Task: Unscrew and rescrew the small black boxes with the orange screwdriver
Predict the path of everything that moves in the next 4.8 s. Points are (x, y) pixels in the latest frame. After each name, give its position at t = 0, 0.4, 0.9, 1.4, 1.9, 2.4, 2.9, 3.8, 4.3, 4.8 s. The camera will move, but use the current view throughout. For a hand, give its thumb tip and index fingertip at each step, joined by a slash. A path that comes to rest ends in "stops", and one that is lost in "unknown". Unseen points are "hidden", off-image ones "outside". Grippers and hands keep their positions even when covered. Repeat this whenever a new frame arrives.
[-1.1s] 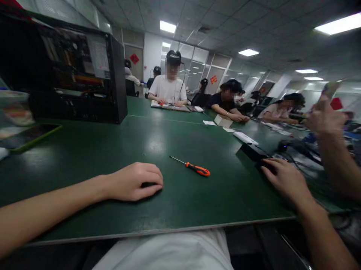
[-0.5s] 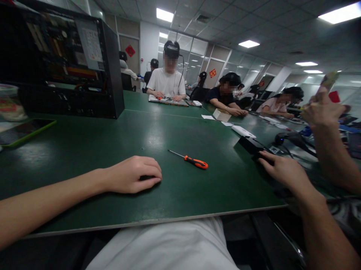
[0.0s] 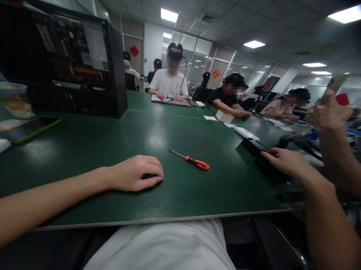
orange and black screwdriver: (193, 161) (193, 161) (193, 161) (193, 161) (184, 157) (178, 155) (177, 160) (181, 161) (179, 162) (182, 156)
small black box: (253, 149) (251, 147) (218, 133) (166, 166) (167, 161) (164, 157) (163, 157) (162, 153) (165, 154) (161, 149)
left hand: (160, 180)/(163, 185) (160, 180)/(163, 185) (161, 175)/(166, 177) (162, 172)/(168, 160) (159, 160)/(163, 147) (167, 164)/(160, 142) (169, 166)/(161, 144) (165, 168)/(159, 135) (168, 172)/(166, 153) (168, 161)/(163, 155)
right hand: (261, 152)/(265, 154) (250, 147)/(257, 150) (219, 138)/(228, 138) (172, 173)/(178, 167) (181, 159)/(179, 157) (173, 159)/(173, 156) (170, 163)/(168, 159) (174, 169)/(171, 159) (171, 168)/(175, 167) (174, 161)/(174, 159)

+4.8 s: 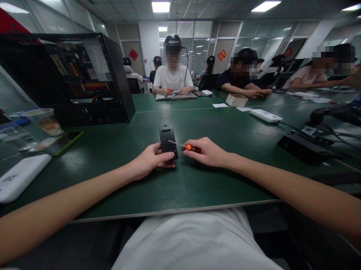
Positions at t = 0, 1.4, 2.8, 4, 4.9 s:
orange and black screwdriver: (192, 149) (201, 140) (198, 141) (193, 144) (199, 139)
small black box: (169, 144) (159, 135) (159, 135) (158, 135) (165, 140)
left hand: (177, 155)/(173, 150) (170, 147)/(162, 144) (169, 147)/(161, 145) (168, 147)/(160, 143) (172, 151)/(166, 139)
right hand: (184, 154)/(184, 153) (197, 138)/(205, 139) (195, 140)/(203, 140) (196, 148)/(194, 137) (201, 144)/(204, 135)

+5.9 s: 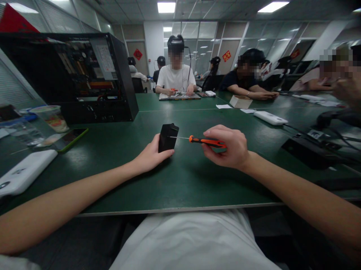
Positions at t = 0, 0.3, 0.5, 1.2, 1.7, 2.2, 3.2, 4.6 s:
orange and black screwdriver: (199, 140) (199, 140) (200, 137) (205, 141) (199, 140) (199, 137) (208, 144) (201, 146)
small black box: (168, 140) (168, 139) (167, 139) (173, 152) (172, 148) (173, 152) (170, 161) (164, 158)
left hand: (174, 150)/(168, 137) (174, 150)/(169, 137) (174, 150)/(168, 137) (174, 151)/(178, 142) (174, 150)/(176, 140) (177, 160)/(175, 139) (164, 169)/(184, 154) (170, 167)/(172, 153)
right hand: (203, 146)/(203, 137) (200, 149)/(203, 140) (205, 140)/(204, 133) (205, 138)/(209, 128) (201, 146)/(199, 134) (202, 137)/(201, 128) (211, 133)/(211, 137) (205, 140)/(205, 141)

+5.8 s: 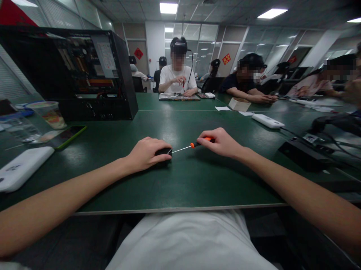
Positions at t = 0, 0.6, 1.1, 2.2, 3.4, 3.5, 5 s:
orange and black screwdriver: (198, 143) (193, 153) (189, 156) (193, 153) (194, 150) (193, 150) (202, 146)
small black box: (164, 152) (162, 151) (163, 150) (171, 159) (177, 159) (177, 159) (187, 161)
left hand: (171, 157)/(172, 150) (170, 152)/(169, 147) (170, 152)/(169, 145) (178, 170)/(177, 155) (171, 162)/(172, 152) (171, 161)/(172, 151) (186, 164)/(184, 155)
right hand: (197, 142)/(198, 145) (190, 157)/(194, 158) (185, 161)/(189, 159) (189, 158)/(192, 157) (192, 153)/(186, 149) (191, 154)/(184, 150) (198, 149)/(194, 146)

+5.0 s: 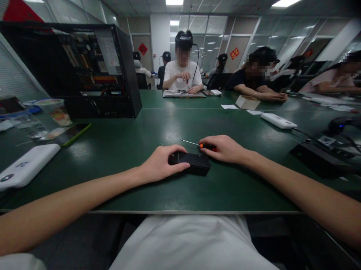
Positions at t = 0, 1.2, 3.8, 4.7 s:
small black box: (191, 163) (187, 171) (271, 134) (274, 137)
left hand: (190, 166)/(187, 156) (186, 174)/(185, 162) (169, 152)/(171, 154) (174, 152)/(175, 151)
right hand: (202, 150)/(198, 146) (198, 145)/(195, 141) (265, 133)/(271, 130) (256, 122)/(263, 117)

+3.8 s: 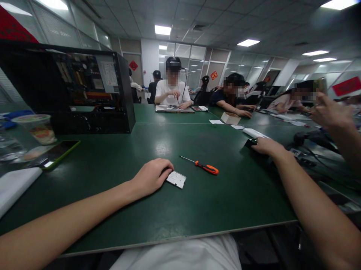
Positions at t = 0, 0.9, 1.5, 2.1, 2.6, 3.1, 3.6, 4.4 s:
black cover plate with white underside: (176, 179) (178, 173) (182, 172) (240, 128) hidden hidden hidden hidden
left hand: (171, 169)/(172, 172) (176, 169)/(176, 168) (177, 173)/(179, 172) (177, 176)/(184, 165) (179, 184)/(186, 183) (180, 192)/(187, 193) stops
right hand: (250, 146)/(254, 144) (242, 137)/(247, 133) (181, 178)/(183, 171) (237, 134)/(240, 131) (257, 142)/(261, 140) stops

